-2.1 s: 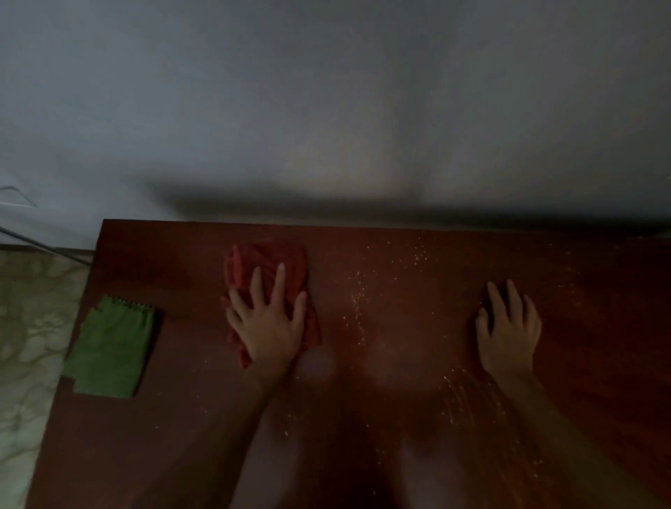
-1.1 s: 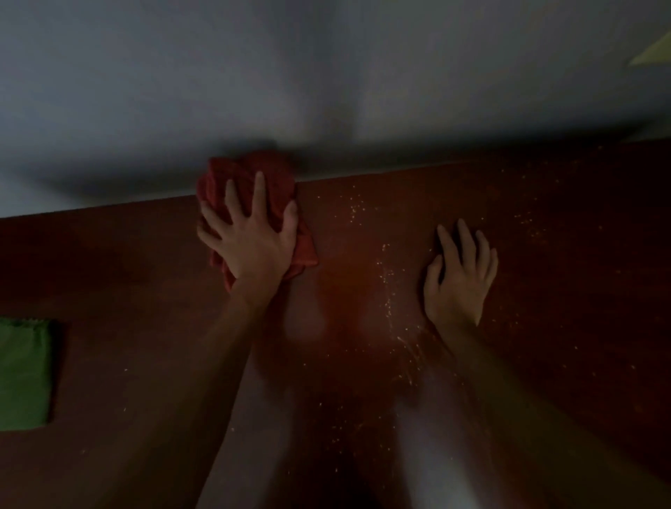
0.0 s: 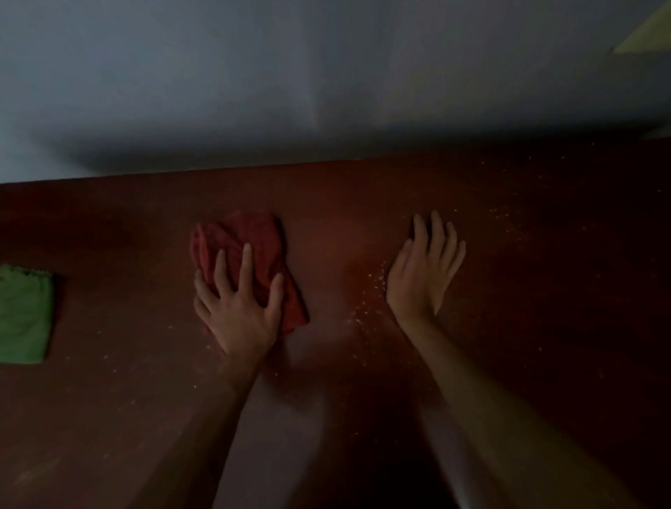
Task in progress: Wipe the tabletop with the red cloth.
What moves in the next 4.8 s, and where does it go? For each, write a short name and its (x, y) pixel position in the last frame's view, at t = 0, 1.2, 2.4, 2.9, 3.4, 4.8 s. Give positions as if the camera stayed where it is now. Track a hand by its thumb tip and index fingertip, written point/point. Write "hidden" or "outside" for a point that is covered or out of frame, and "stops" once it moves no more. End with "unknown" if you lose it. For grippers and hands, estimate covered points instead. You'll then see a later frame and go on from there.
red cloth: (245, 273) (242, 246) (502, 190) (490, 197) (492, 299) outside
left hand: (278, 278)/(250, 249) (269, 226)/(230, 209) (557, 191)/(535, 158) (518, 205)/(513, 168) (540, 301)/(505, 270) outside
right hand: (414, 241)/(423, 219) (571, 248)/(576, 217) outside outside outside outside

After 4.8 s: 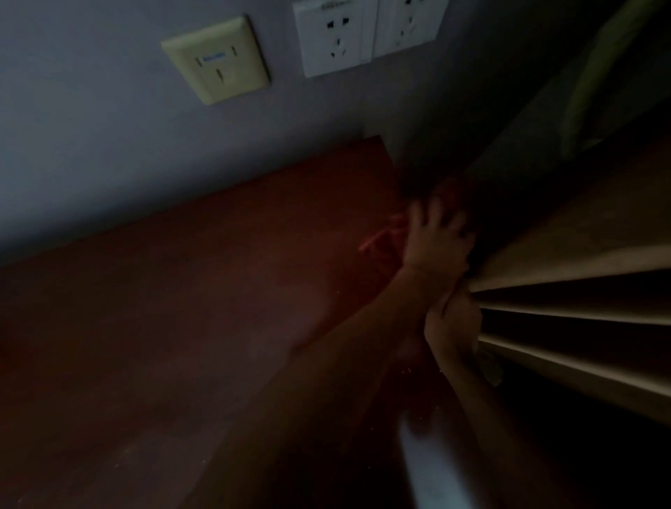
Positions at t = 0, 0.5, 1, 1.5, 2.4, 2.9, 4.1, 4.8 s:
red cloth: (414, 233) (281, 222) (286, 262) (343, 369) (427, 399) (338, 290) (371, 385) outside
left hand: (467, 261)/(474, 230) (298, 242)/(296, 191) (335, 275)/(320, 240) (387, 399)/(386, 355) (468, 451)/(473, 407) (385, 289)/(352, 245) (434, 371)/(381, 334) outside
right hand: (444, 282)/(453, 279) (441, 278)/(440, 272) (446, 280)/(429, 292) (505, 396)/(489, 390) (539, 416)/(529, 393) (515, 400)/(493, 390) (502, 415)/(481, 402) (436, 431)/(438, 389)

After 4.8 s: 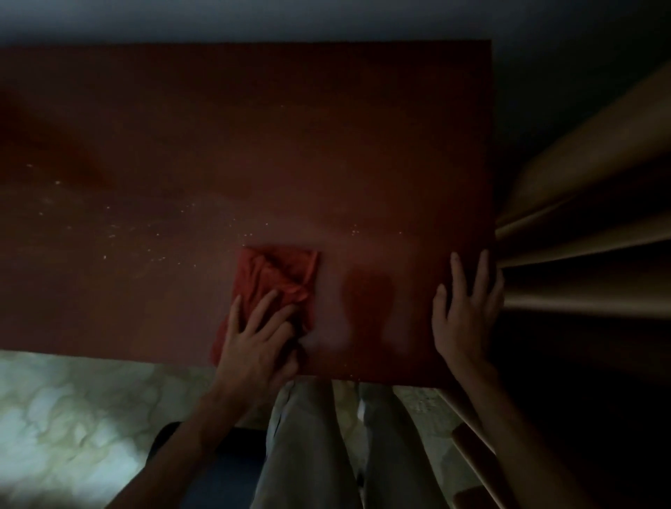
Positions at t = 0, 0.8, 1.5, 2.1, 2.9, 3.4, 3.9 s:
red cloth: (267, 299) (415, 290) (165, 248) (332, 219) (131, 200) (251, 309) (41, 304)
left hand: (296, 354)/(292, 334) (451, 307)/(457, 265) (183, 232)/(144, 214) (350, 232)/(344, 195) (152, 193)/(128, 164) (278, 344)/(263, 291) (61, 295)/(35, 270)
right hand: (443, 288)/(458, 258) (488, 285)/(498, 265) (357, 219)/(368, 189) (388, 219)/(405, 191) (271, 212)/(278, 186) (287, 208)/(285, 189) (271, 215)/(272, 189)

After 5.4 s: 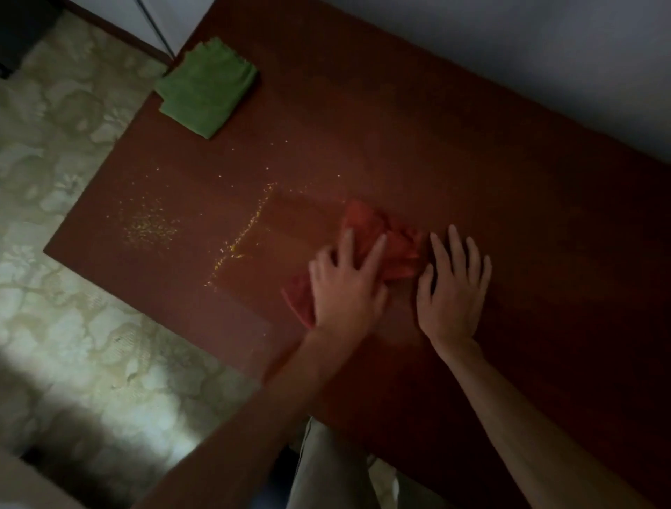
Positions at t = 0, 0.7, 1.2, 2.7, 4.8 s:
red cloth: (354, 260) (250, 165) (465, 211) (257, 130) (316, 259)
green cloth: (207, 87) (207, 87) (207, 87) (347, 24) (224, 83)
left hand: (380, 287)/(378, 238) (269, 161)/(249, 120) (482, 241)/(496, 195) (279, 158)/(282, 106) (332, 275)/(346, 271)
right hand: (434, 270)/(441, 237) (450, 264)/(463, 238) (457, 279)/(462, 269) (320, 26)/(349, 33) (396, 204)/(429, 196)

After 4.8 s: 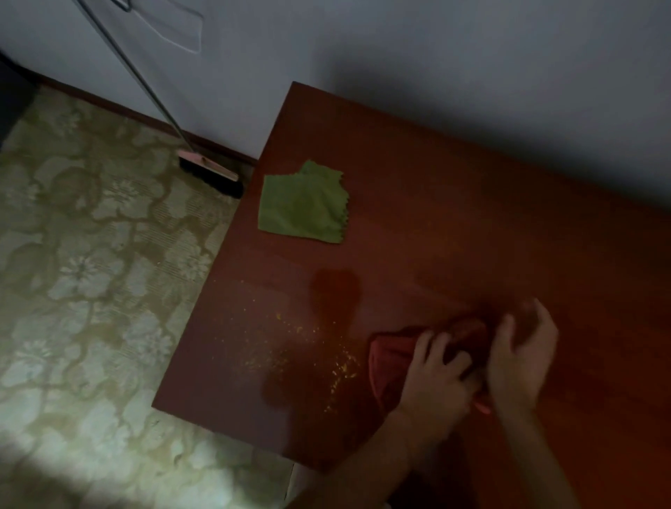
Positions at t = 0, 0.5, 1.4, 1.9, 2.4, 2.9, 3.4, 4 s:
red cloth: (428, 367) (297, 329) (203, 350) (387, 364) (182, 319) (321, 387) (236, 379) (182, 364)
green cloth: (304, 204) (304, 204) (304, 204) (304, 204) (242, 168) hidden hidden hidden
left hand: (458, 389)/(459, 375) (326, 337)/(309, 297) (235, 351)/(214, 313) (414, 399)/(421, 355) (210, 313)/(184, 277) (359, 407)/(355, 364) (273, 383)/(251, 343) (220, 351)/(181, 328)
right hand: (510, 316)/(534, 301) (450, 356)/(449, 325) (450, 357)/(454, 327) (448, 361)/(457, 328) (451, 359)/(458, 328) (451, 359)/(456, 329) stops

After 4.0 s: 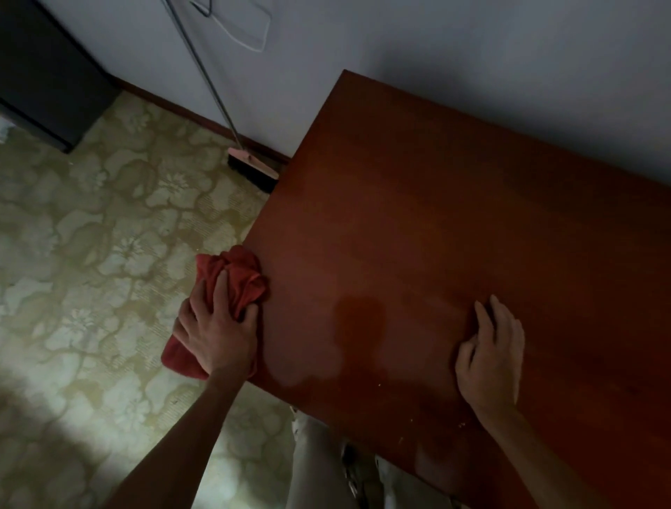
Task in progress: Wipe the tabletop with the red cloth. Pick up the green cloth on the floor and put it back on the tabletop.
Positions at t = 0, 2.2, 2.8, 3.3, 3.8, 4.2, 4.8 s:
red cloth: (217, 307) hidden hidden hidden hidden (277, 340) (277, 340)
green cloth: hidden (279, 176) (298, 194) (277, 198) (131, 115) (51, 150) (97, 252)

